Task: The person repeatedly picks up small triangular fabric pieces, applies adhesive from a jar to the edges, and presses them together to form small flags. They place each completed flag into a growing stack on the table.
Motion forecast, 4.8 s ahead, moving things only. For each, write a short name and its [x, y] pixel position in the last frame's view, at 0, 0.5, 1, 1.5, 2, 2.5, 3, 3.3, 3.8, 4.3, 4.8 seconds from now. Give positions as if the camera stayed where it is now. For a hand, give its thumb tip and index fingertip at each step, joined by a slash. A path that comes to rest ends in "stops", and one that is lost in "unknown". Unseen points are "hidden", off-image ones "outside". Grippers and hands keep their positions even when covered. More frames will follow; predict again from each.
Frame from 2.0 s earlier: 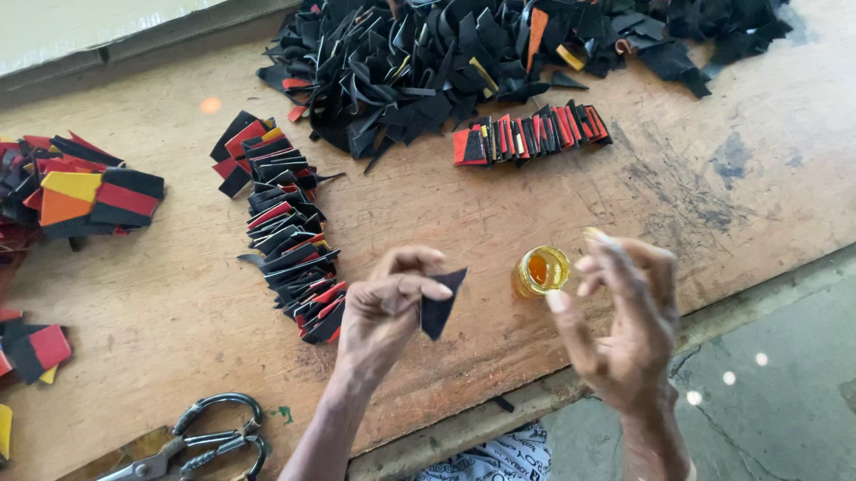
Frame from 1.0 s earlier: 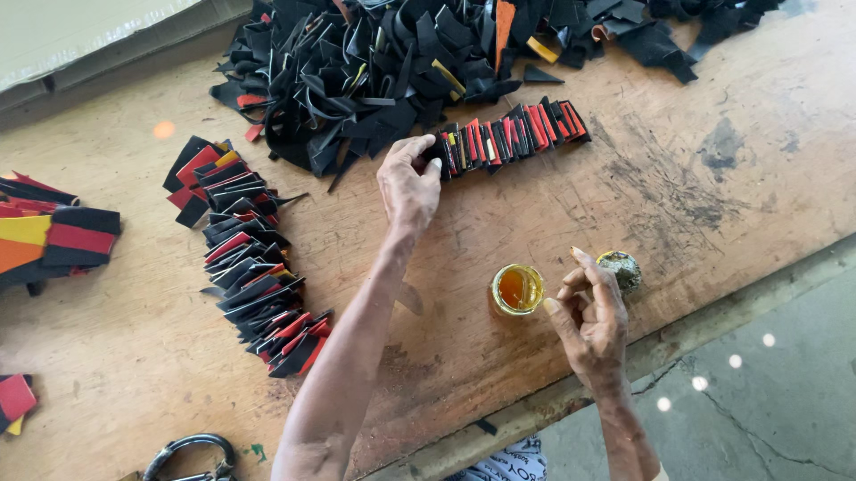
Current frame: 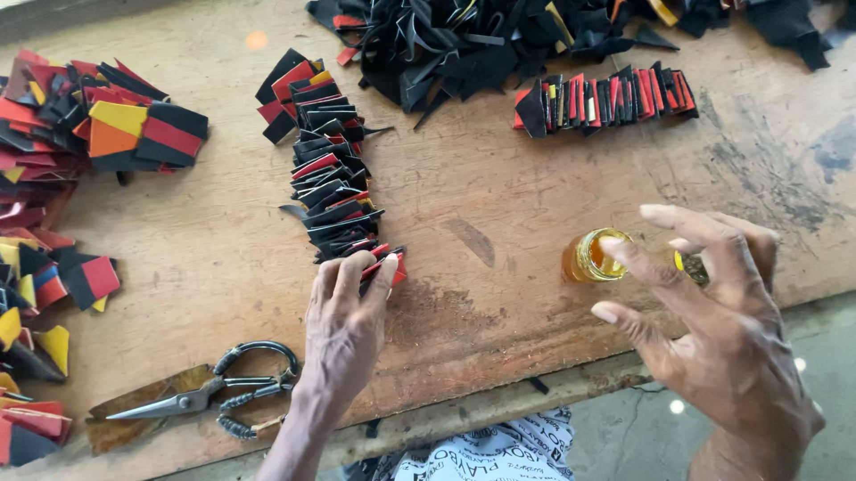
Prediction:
black fabric piece with red wedge: hidden [376, 275] [350, 282] [432, 288] [480, 293] [488, 289] [506, 341] [498, 211] [520, 115] stops
left hand: [374, 298]/[391, 260] [384, 300]/[391, 275] [352, 278]/[333, 267] [423, 296]/[421, 267] [472, 299]/[476, 266] [479, 296]/[485, 262] [494, 341]/[503, 295] [498, 249]/[502, 229] [522, 127]/[518, 105] [528, 130]/[532, 104] [418, 228]/[425, 206]
right hand: [598, 320]/[605, 257] [600, 308]/[603, 255] [622, 324]/[634, 280] [546, 355]/[578, 279] [489, 368]/[515, 264] [488, 364]/[515, 291] [525, 321]/[558, 254] [635, 299]/[708, 252] [623, 282]/[660, 239] [619, 280]/[652, 238] [650, 311]/[696, 276]

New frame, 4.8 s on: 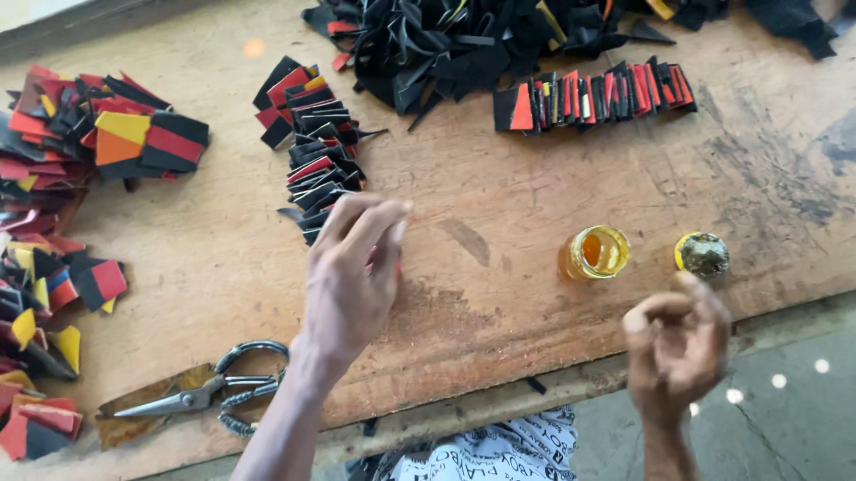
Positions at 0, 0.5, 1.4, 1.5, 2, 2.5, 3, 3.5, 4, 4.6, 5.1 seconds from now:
red four-sided fabric piece: [391, 271] [391, 271] [404, 303] [428, 308] [458, 310] [460, 313] [440, 297] [471, 304] [483, 303] [481, 294] [483, 263]
black triangular fabric piece with crimson band: hidden hidden [364, 321] [391, 327] [414, 327] [436, 328] [459, 328] stops
left hand: [397, 230]/[403, 208] [359, 316]/[339, 281] [384, 323]/[368, 290] [410, 325]/[401, 295] [454, 331]/[441, 301] [462, 333]/[456, 301] [443, 299]/[440, 276] [466, 304]/[471, 277] [471, 303]/[484, 277] [470, 294]/[483, 268] [480, 277]/[480, 275]
right hand: [638, 310]/[684, 274] [416, 321]/[432, 244] [437, 325]/[463, 249] [460, 336]/[491, 258] [605, 345]/[642, 273] [599, 328]/[603, 271] [613, 332]/[616, 272] [538, 389]/[569, 297] [488, 401]/[509, 309] [481, 407]/[481, 356] [535, 324]/[584, 267]

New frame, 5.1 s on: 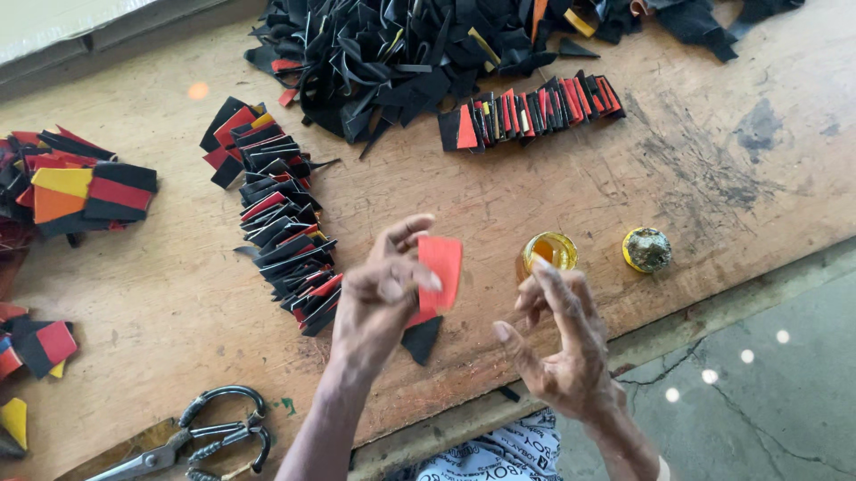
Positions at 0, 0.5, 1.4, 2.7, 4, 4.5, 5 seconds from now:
red four-sided fabric piece: [439, 273] [452, 132] [452, 139] [452, 139] [452, 139] [452, 139] hidden
black triangular fabric piece with crimson band: [421, 337] [421, 337] [427, 333] [423, 306] [428, 302] [451, 181] [448, 141]
left hand: [439, 287]/[438, 284] [454, 142]/[445, 125] [427, 329]/[408, 313] [422, 310]/[423, 279] [428, 312]/[419, 270] [447, 204]/[446, 186] [452, 147]/[442, 127]
right hand: [497, 325]/[532, 265] [484, 335]/[492, 276] [482, 343]/[494, 280] [461, 380]/[456, 336] [468, 387]/[448, 350] [484, 351]/[471, 313] [486, 347]/[475, 303]

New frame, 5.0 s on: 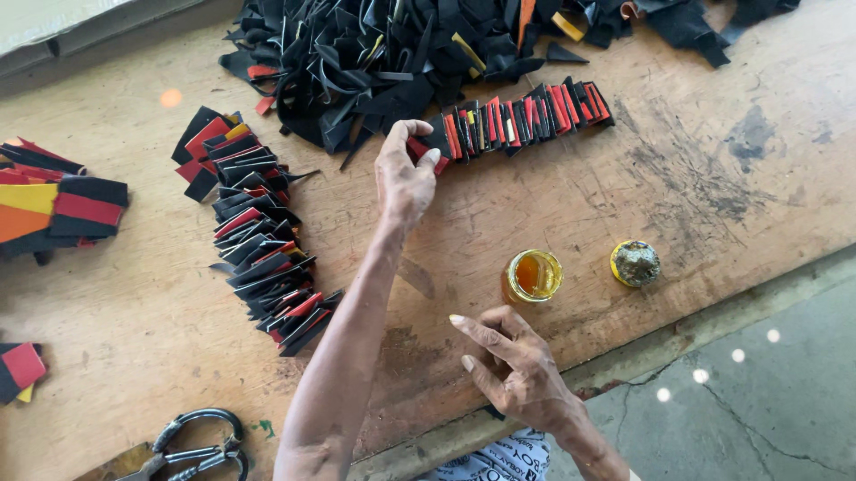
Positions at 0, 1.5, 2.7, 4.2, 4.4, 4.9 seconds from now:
narrow black fabric piece: hidden [316, 342] [419, 330] [419, 326] [425, 329] [432, 346]
black rectangular fabric piece with red stripe: hidden [295, 357] [390, 336] stops
left hand: [436, 153]/[426, 131] [306, 367]/[299, 346] [418, 340]/[411, 320] [411, 334]/[415, 294] [412, 333]/[416, 293] [423, 351]/[433, 310]
right hand: [468, 361]/[456, 317] [468, 359]/[459, 317] [555, 350]/[553, 301] [457, 374]/[428, 353] [449, 377]/[430, 342] [482, 332]/[450, 300]

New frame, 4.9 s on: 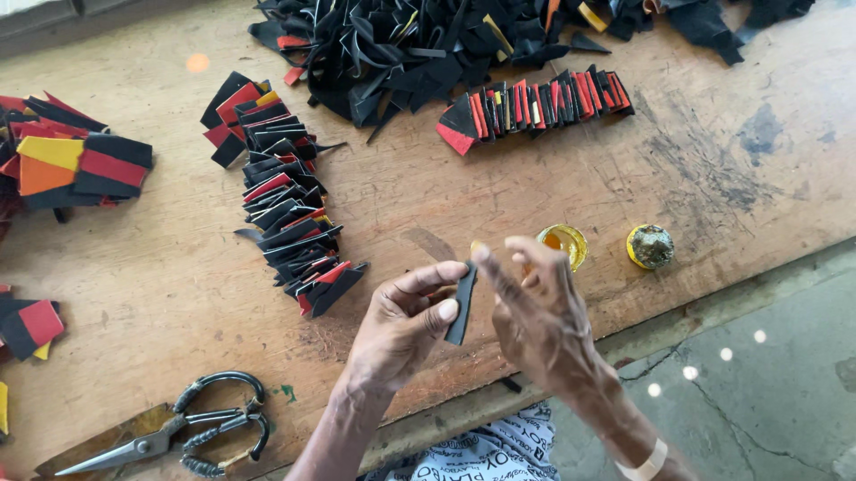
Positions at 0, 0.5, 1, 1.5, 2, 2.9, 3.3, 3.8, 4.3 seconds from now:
narrow black fabric piece: [460, 303] [431, 231] [457, 128] [460, 115] stops
black rectangular fabric piece with red stripe: [424, 288] [424, 288] [424, 288] [424, 288] [426, 287] [462, 298] [457, 291] [452, 280] [453, 250]
left hand: [451, 308]/[459, 271] [430, 235]/[430, 218] [460, 138]/[455, 120] [473, 128]/[466, 106] [428, 305]/[409, 279] [447, 298]/[453, 270] [448, 297]/[452, 263] [443, 289]/[445, 254] [444, 278]/[440, 265]
right hand: [503, 297]/[482, 257] [482, 362]/[456, 335] [493, 327]/[485, 285] [520, 338]/[523, 289] [549, 295]/[553, 248] [481, 382]/[493, 280] [481, 382]/[479, 317] [472, 396]/[455, 348] [539, 315]/[556, 273]

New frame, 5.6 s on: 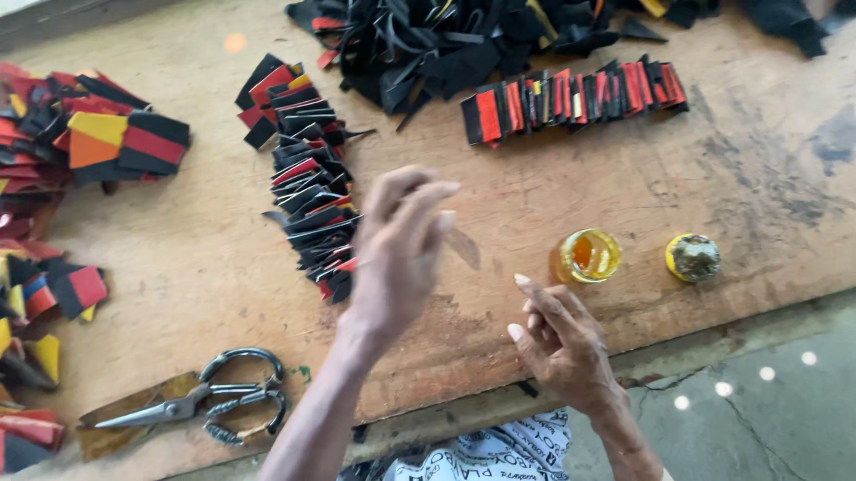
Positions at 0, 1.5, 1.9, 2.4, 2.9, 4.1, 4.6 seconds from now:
black tapered fabric piece: hidden [438, 307] [450, 306] [450, 301] [487, 300] [484, 296] [473, 218]
black fabric piece with red tip: hidden [404, 313] [416, 315] [433, 318] stops
left hand: [445, 222]/[448, 195] [429, 309]/[419, 283] [434, 319]/[443, 273] [446, 299]/[438, 271] [474, 305]/[482, 265] [469, 311]/[479, 259] [462, 242]/[472, 221]
right hand: [515, 331]/[520, 277] [520, 362]/[524, 316] [596, 333]/[602, 276] [596, 331]/[605, 284] [501, 383]/[532, 278] [498, 362]/[495, 320] [505, 352]/[519, 292]

